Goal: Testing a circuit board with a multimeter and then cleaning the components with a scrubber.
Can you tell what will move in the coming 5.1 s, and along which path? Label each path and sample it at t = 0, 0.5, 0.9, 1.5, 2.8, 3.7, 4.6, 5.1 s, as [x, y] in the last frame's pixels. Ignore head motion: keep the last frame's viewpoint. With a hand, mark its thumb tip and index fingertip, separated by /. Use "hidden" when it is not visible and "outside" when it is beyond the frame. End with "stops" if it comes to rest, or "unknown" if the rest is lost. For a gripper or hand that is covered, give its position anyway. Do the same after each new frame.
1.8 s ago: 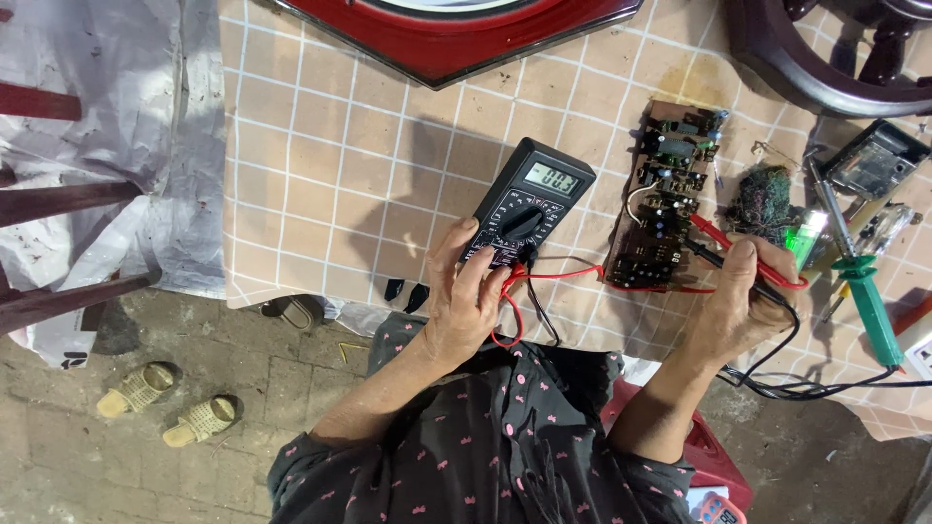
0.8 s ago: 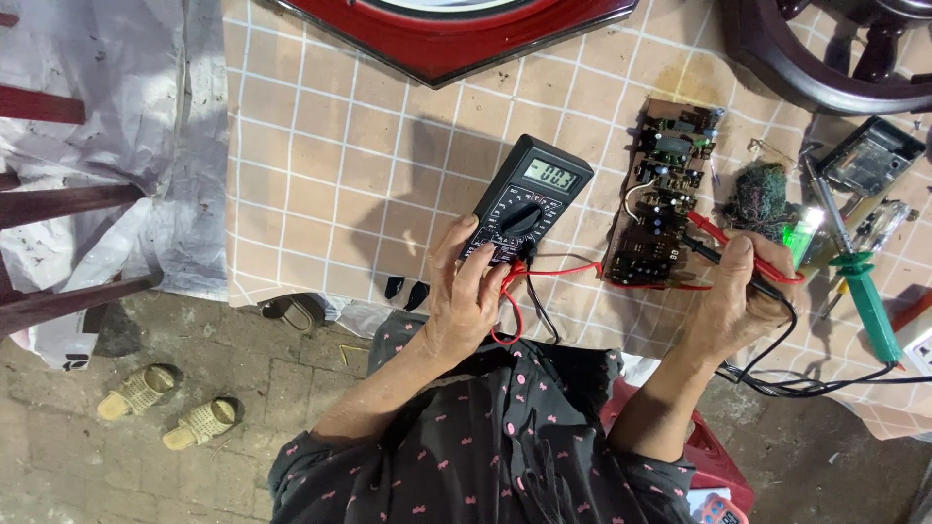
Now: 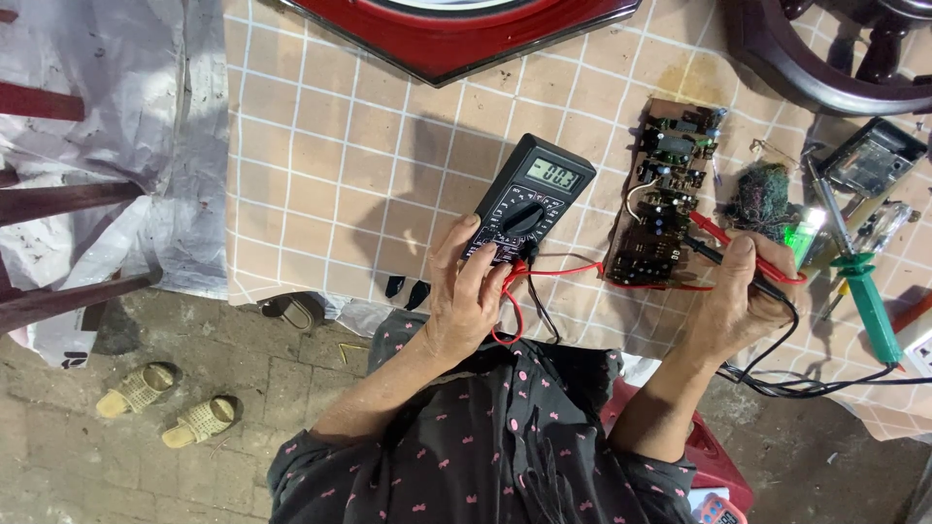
black digital multimeter: [529, 207] [528, 207] [528, 206] [527, 206] [525, 204] [523, 201] [513, 194] [513, 195]
left hand: [501, 262]/[490, 247] [500, 260]/[490, 247] [502, 262]/[490, 247] [502, 263]/[490, 247] [500, 261]/[490, 247] [502, 261]/[486, 240] [513, 208]/[480, 208] [524, 201]/[488, 208]

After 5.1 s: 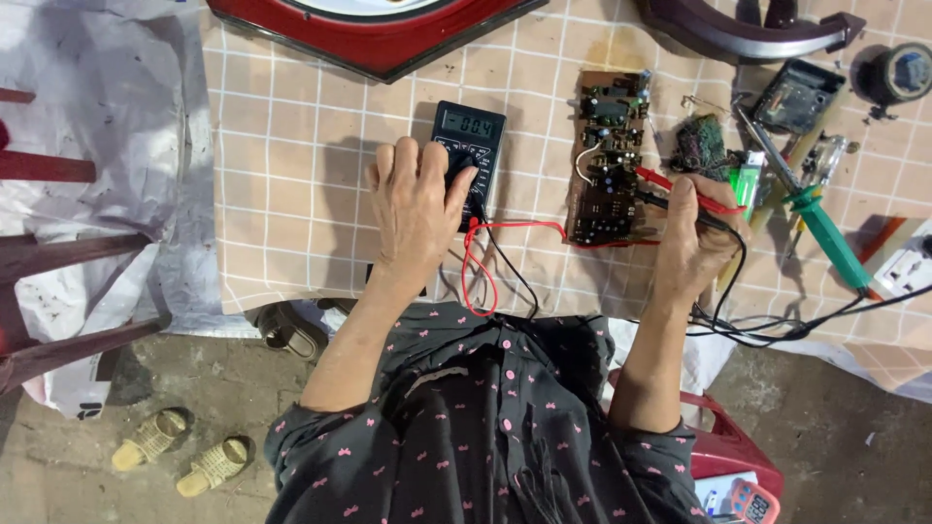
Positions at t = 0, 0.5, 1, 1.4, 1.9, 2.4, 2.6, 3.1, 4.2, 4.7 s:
black digital multimeter: [462, 164] [461, 165] [460, 164] [460, 166] [456, 166] [458, 168] [458, 167] [457, 167] [434, 147] [428, 146]
red and black test probes: [681, 199] [684, 204] [684, 202] [687, 208] [687, 211] [699, 208] [701, 203] [685, 194] [690, 195] [699, 246]
left hand: [473, 170]/[440, 179] [472, 161]/[447, 176] [467, 158]/[448, 180] [464, 157]/[448, 183] [465, 159]/[449, 185] [481, 157]/[453, 187] [481, 158]/[452, 188] [473, 152]/[443, 180] [436, 129]/[398, 106] [433, 153]/[376, 102]
right hand: [687, 178]/[679, 181] [686, 184]/[679, 182] [685, 182]/[679, 179] [682, 187]/[675, 187] [685, 188]/[679, 188] [696, 188]/[690, 185] [697, 182]/[691, 181] [694, 174]/[688, 172] [687, 172]/[679, 170] [708, 226]/[702, 224]

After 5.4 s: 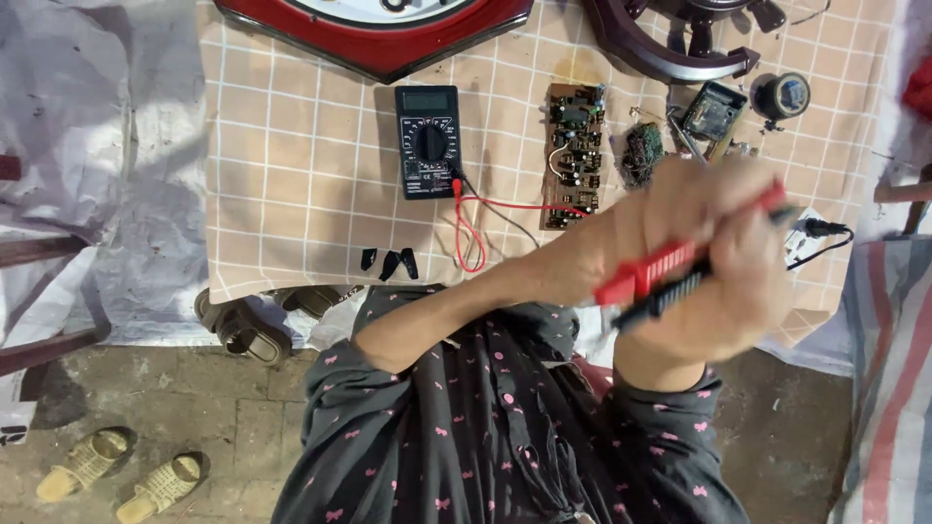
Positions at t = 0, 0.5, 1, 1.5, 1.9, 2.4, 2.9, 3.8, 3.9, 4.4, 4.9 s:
red and black test probes: [677, 274] [741, 193] [515, 167] [484, 115] [479, 128] [481, 141] [485, 148] stops
left hand: [653, 283]/[674, 205] [499, 210]/[505, 182] [348, 123]/[345, 122] [318, 123]/[314, 116] [271, 81]/[275, 67] [327, 80]/[329, 71] [364, 109]/[353, 76] [573, 235]/[582, 220] [567, 233]/[578, 212] [566, 197]/[545, 160] [579, 187]/[566, 150]
right hand: [743, 219]/[713, 250] [859, 96]/[783, 137] [485, 185]/[482, 194] [444, 129]/[487, 116] [449, 114]/[465, 110] [478, 142]/[496, 103] [604, 210]/[603, 197] [699, 237]/[697, 231] [690, 233]/[688, 224] [613, 214]/[626, 194] [617, 215]/[625, 196]

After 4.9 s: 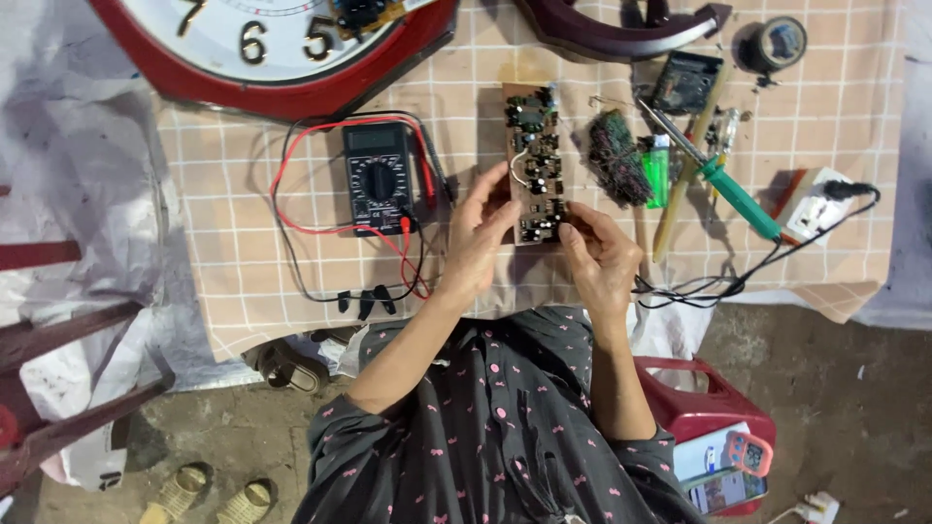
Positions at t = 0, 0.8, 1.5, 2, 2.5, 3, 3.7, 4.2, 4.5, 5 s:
long brown circuit board: [536, 163] [509, 161] [513, 165] [516, 166] [521, 163] [522, 175] [527, 233] [528, 241] [531, 246] [529, 263]
dark green scrubber pad: [617, 157] [617, 157] [687, 143] [775, 126] [763, 113] [771, 146] [659, 222] [630, 224] [629, 213] [637, 222]
left hand: [520, 203]/[506, 164] [504, 216]/[483, 175] [505, 216]/[485, 175] [505, 213]/[491, 176] [507, 220]/[495, 183] [499, 219]/[491, 182] [500, 276]/[502, 232] [499, 270]/[503, 243] [506, 279]/[507, 245] [484, 286]/[494, 253]
right hand: [567, 225]/[574, 203] [704, 257]/[703, 246] [706, 171]/[704, 165] [768, 134]/[783, 122] [761, 111]/[781, 85] [838, 133]/[772, 115] [660, 204]/[664, 191] [622, 207]/[636, 195] [626, 190]/[639, 183] [626, 208]/[627, 193]

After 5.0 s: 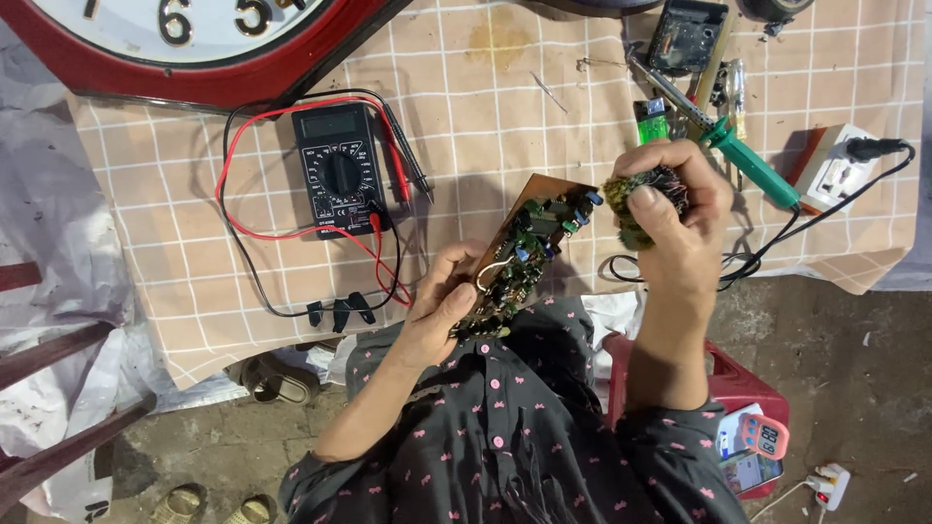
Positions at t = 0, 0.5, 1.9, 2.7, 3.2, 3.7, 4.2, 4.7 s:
long brown circuit board: [521, 256] [525, 265] [503, 262] [499, 261] [504, 259] [507, 259] [502, 247] [513, 248]
dark green scrubber pad: [645, 202] [618, 190] [599, 196] [586, 194] [578, 194] [574, 187] [612, 258] [553, 255]
left hand: [471, 288]/[481, 249] [481, 301]/[489, 257] [462, 297]/[468, 257] [457, 296]/[466, 256] [464, 296]/[470, 255] [465, 291]/[482, 249] [461, 293]/[460, 252] [478, 302]/[475, 255]
right hand: [636, 186]/[634, 167] [583, 191]/[586, 165] [575, 191]/[565, 175] [557, 191]/[552, 175] [552, 188]/[545, 175] [539, 163]/[549, 160] [590, 242]/[603, 232] [543, 237]/[536, 228]

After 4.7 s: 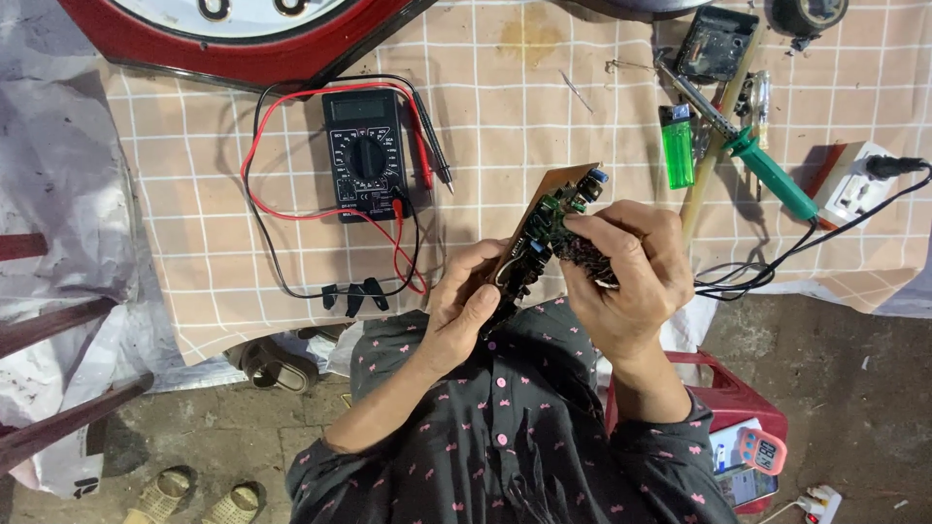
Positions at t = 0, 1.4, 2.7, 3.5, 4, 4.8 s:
long brown circuit board: [537, 240] [523, 239] [534, 245] [524, 208] [527, 205] [510, 210]
dark green scrubber pad: [582, 246] [601, 232] [616, 204] [629, 252] [610, 255] [603, 255]
left hand: [500, 292]/[499, 245] [489, 287]/[490, 242] [493, 294]/[507, 253] [484, 264]/[496, 207] [477, 253]/[498, 197] [454, 245]/[479, 192]
right hand: [573, 228]/[568, 217] [596, 212]/[592, 201] [603, 170]/[616, 169] [611, 242]/[622, 227] [599, 245]/[598, 226] [594, 253]/[597, 236]

